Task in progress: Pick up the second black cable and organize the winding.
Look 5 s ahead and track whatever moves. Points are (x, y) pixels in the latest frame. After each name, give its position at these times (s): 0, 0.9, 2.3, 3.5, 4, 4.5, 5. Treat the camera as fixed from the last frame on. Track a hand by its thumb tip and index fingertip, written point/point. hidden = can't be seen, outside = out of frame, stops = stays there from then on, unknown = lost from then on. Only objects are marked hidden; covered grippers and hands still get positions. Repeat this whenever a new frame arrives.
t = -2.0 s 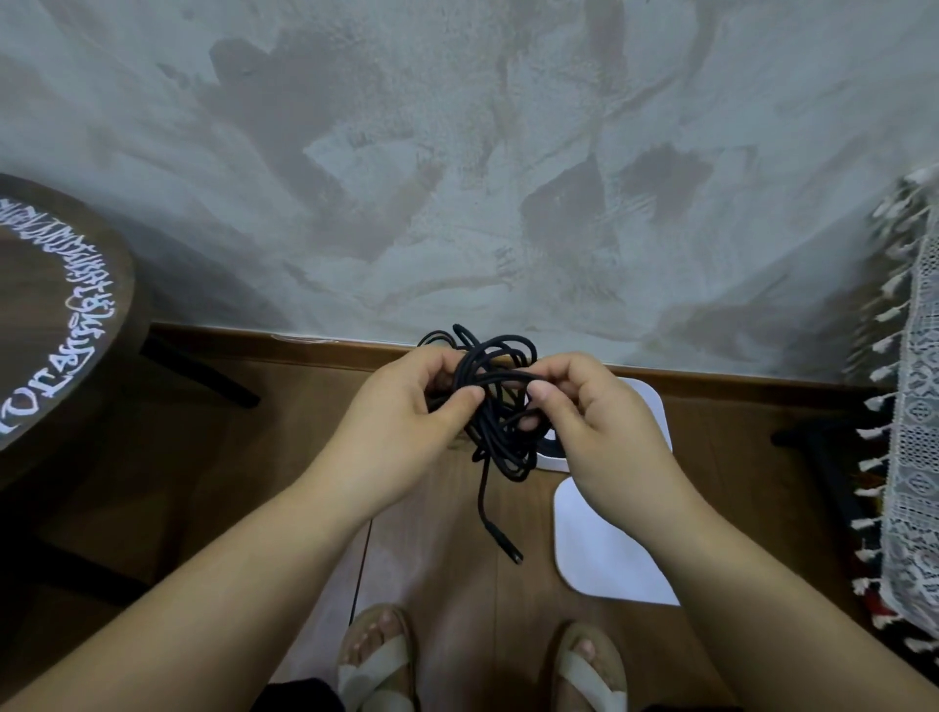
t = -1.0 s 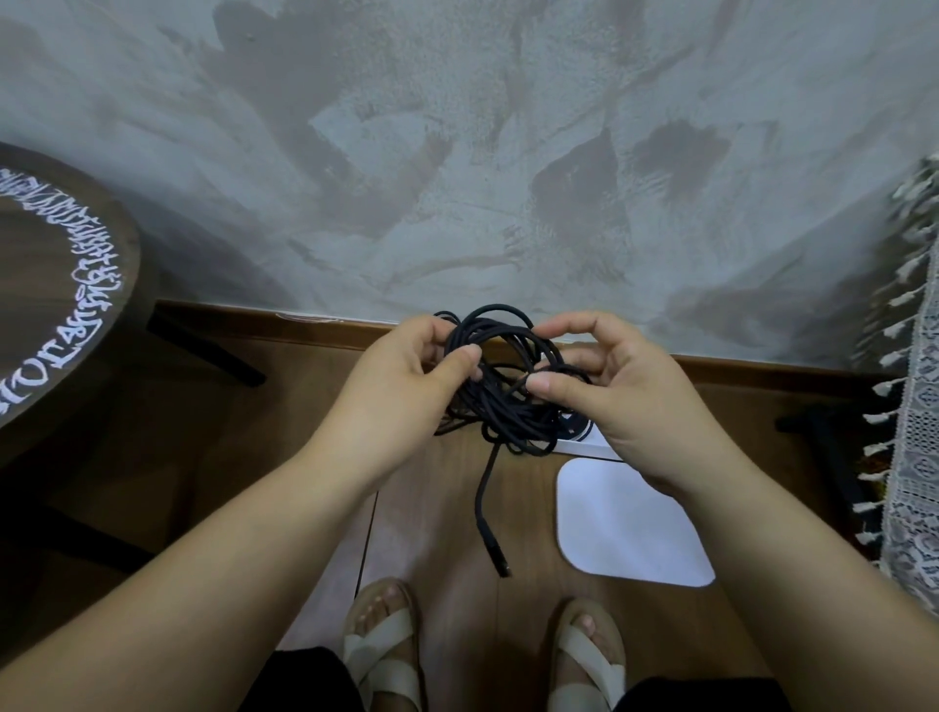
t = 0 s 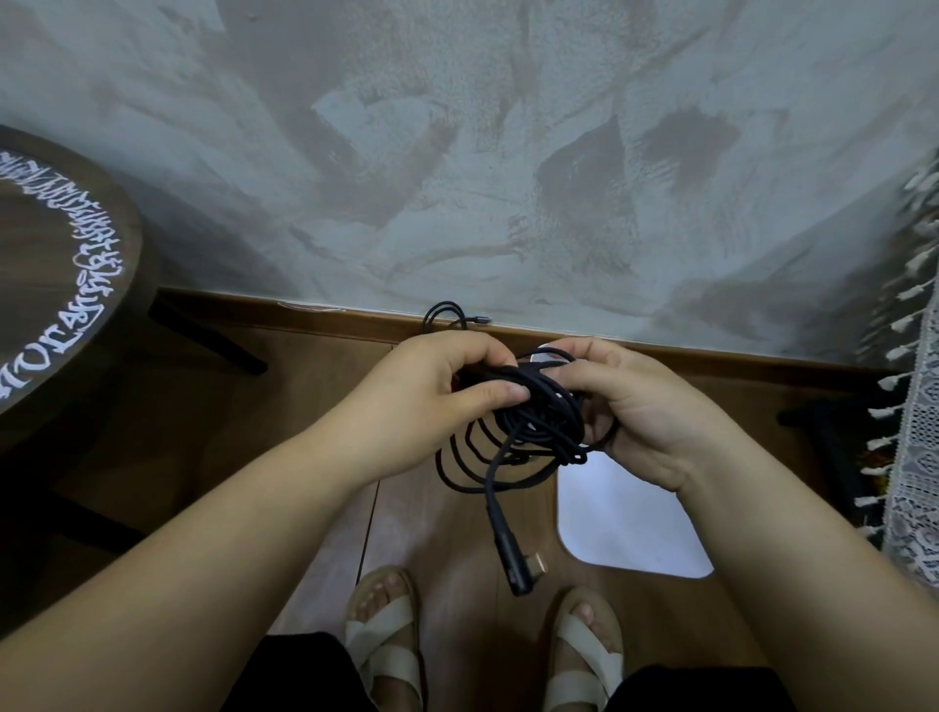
tangled black USB cable: (531, 414) (524, 419) (546, 387) (530, 394) (496, 403) (472, 388) (469, 365)
left hand: (529, 388)/(534, 386) (520, 373)/(525, 373) (509, 380)/(519, 391) (529, 329)/(529, 364) (484, 346)/(500, 357) (454, 335)/(457, 353) (458, 330)/(455, 346)
right hand: (530, 378)/(525, 354) (529, 404)/(524, 368) (569, 367)/(543, 329) (593, 315)/(576, 335) (546, 345)/(532, 363) (530, 369)/(512, 389) (608, 305)/(585, 323)

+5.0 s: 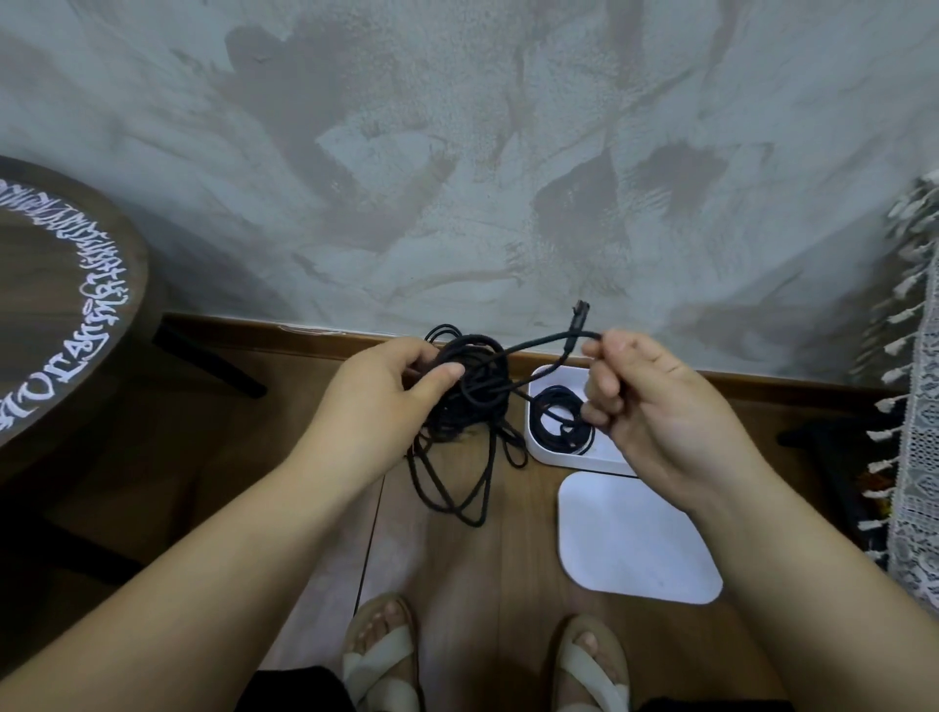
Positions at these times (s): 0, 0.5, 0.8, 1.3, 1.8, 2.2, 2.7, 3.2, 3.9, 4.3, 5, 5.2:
tangled black USB cable: (469, 393) (463, 365) (475, 360) (462, 359) (496, 368) (563, 421) (559, 432) (538, 425) (472, 379) (465, 377) (472, 365) (461, 360)
left hand: (458, 359)/(455, 375) (432, 366)/(439, 356) (431, 369)/(448, 351) (410, 383)/(437, 360) (464, 381)/(485, 397) (534, 441)/(548, 453) (529, 435)/(534, 431) (508, 422)/(512, 414) (446, 374)/(443, 369) (457, 379)/(446, 375) (462, 381)/(438, 357) (446, 367)/(427, 346)
right hand: (605, 335)/(583, 352) (567, 375)/(530, 453) (532, 461)/(527, 497) (536, 502)/(521, 508) (570, 357)/(570, 350) (596, 353)/(585, 356) (557, 386)/(535, 376) (573, 357)/(559, 362) (550, 391)/(556, 373) (540, 388)/(574, 377) (511, 416)/(529, 399) (521, 418)/(535, 396)

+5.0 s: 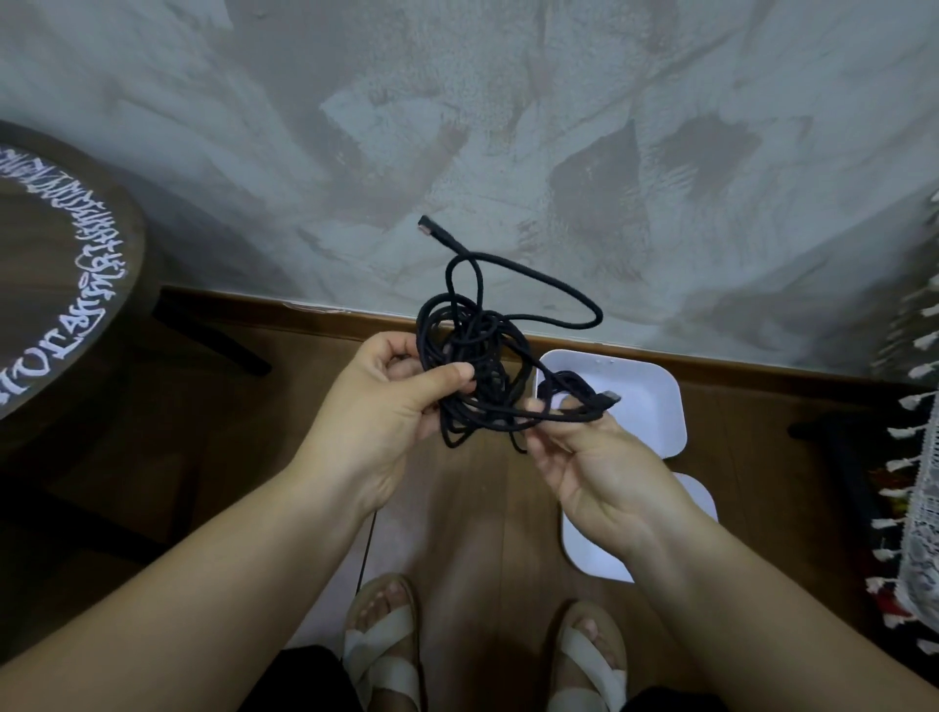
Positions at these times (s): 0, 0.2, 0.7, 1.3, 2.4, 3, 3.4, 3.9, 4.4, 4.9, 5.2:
tangled black USB cable: (481, 352) (470, 347) (444, 350) (474, 342) (504, 340) (509, 338) (508, 339) (517, 343) (495, 363) (487, 346) (492, 366)
left hand: (470, 369)/(446, 343) (454, 354)/(435, 331) (422, 342)/(407, 327) (451, 352)/(433, 343) (480, 370)/(496, 348) (479, 361)/(486, 330) (476, 368)/(495, 355) (485, 354)/(503, 350) (444, 343)/(468, 365) (420, 316)/(440, 330) (439, 323)/(454, 332)
right hand: (521, 407)/(541, 390) (532, 409)/(547, 387) (483, 487)/(496, 465) (488, 417)/(461, 433) (492, 405)/(483, 421) (501, 412)/(491, 413) (504, 398)/(489, 409) (490, 423)/(503, 428) (570, 340)/(561, 356) (613, 329)/(619, 343) (570, 337)/(542, 371)

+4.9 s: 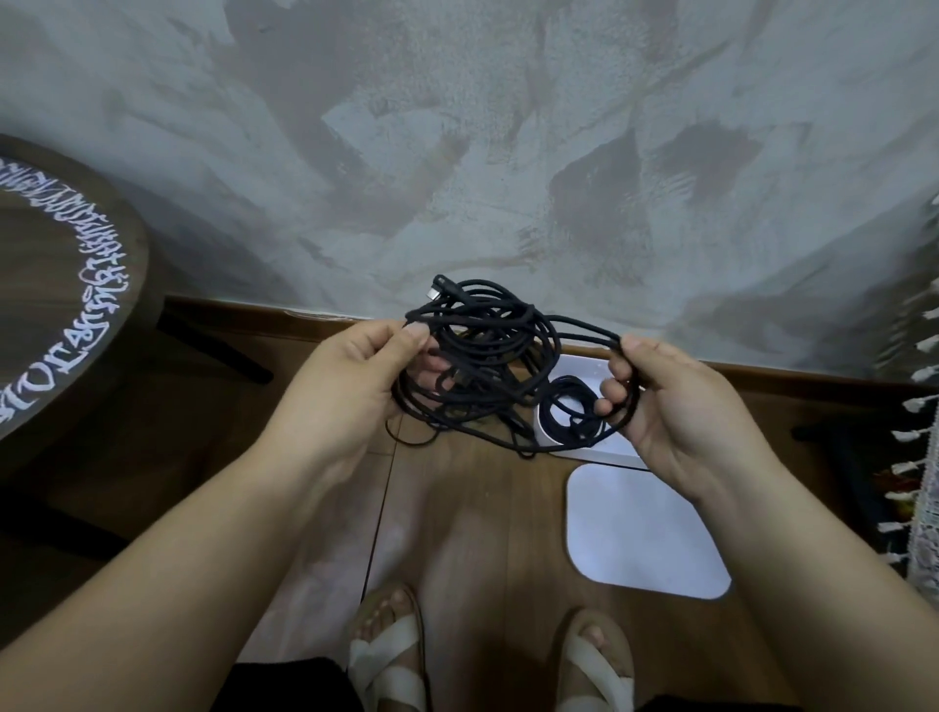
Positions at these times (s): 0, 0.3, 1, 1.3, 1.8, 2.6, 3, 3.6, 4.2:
tangled black USB cable: (491, 357) (497, 377) (500, 365) (507, 372) (513, 406) (518, 422) (505, 418) (503, 413) (482, 390)
left hand: (424, 327)/(445, 342) (444, 335)/(459, 343) (437, 346)/(460, 353) (451, 343)/(466, 347) (492, 394)/(470, 371) (556, 406)/(490, 373) (499, 395)/(479, 380) (513, 363)/(472, 366) (470, 360)/(430, 349)
right hand: (617, 338)/(623, 352) (575, 347)/(547, 381) (596, 338)/(588, 354) (585, 348)/(576, 361) (556, 387)/(555, 386) (540, 376)/(540, 383) (515, 412)/(521, 395) (505, 437)/(506, 412) (578, 338)/(544, 352)

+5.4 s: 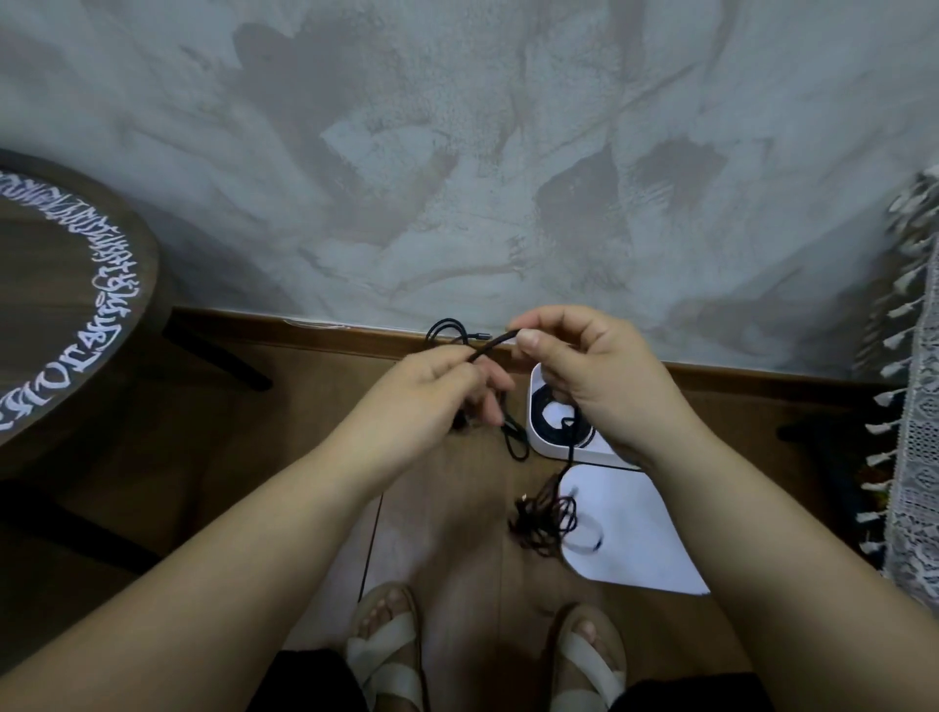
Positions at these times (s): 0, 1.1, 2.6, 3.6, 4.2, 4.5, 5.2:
tangled black USB cable: (546, 514) (559, 526) (512, 445) (505, 420) (527, 425) (516, 429) (546, 476)
left hand: (482, 358)/(515, 376) (520, 398)/(508, 422) (480, 333)/(485, 387) (500, 360)/(503, 376) (516, 346)/(494, 364) (433, 304)/(450, 336) (479, 364)/(482, 376)
right hand: (517, 334)/(510, 329) (505, 439)/(516, 442) (529, 417)/(511, 400) (523, 389)/(544, 393) (523, 391)/(513, 381) (520, 430)/(527, 420) (549, 417)/(552, 405)

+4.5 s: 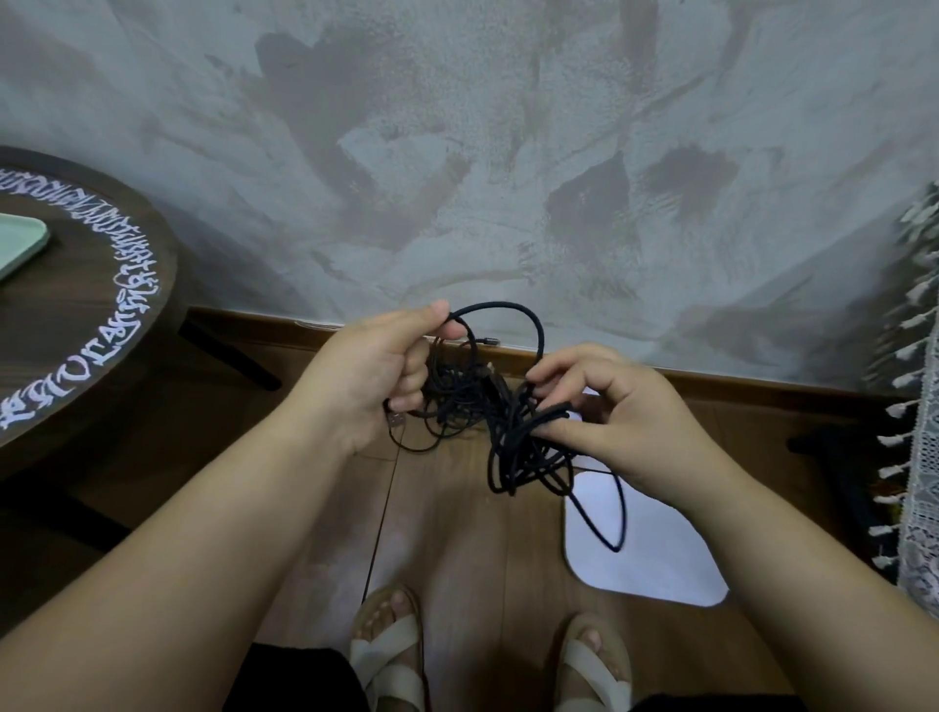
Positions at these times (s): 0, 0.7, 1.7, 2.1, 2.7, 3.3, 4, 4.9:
tangled black USB cable: (525, 429) (554, 476) (579, 471) (594, 501) (556, 449) (503, 377) (515, 346) (523, 383)
left hand: (445, 304)/(461, 336) (489, 364)/(492, 375) (476, 405)/(483, 406) (510, 430)/(517, 435) (541, 407)/(518, 437) (474, 338)/(479, 370) (428, 318)/(445, 355) (466, 348)/(457, 393)
right hand: (529, 430)/(536, 420) (558, 418)/(561, 405) (559, 410)/(553, 402) (562, 451)/(549, 432) (569, 373)/(545, 370) (526, 411)/(518, 437) (615, 343)/(598, 353) (565, 355)/(570, 376)

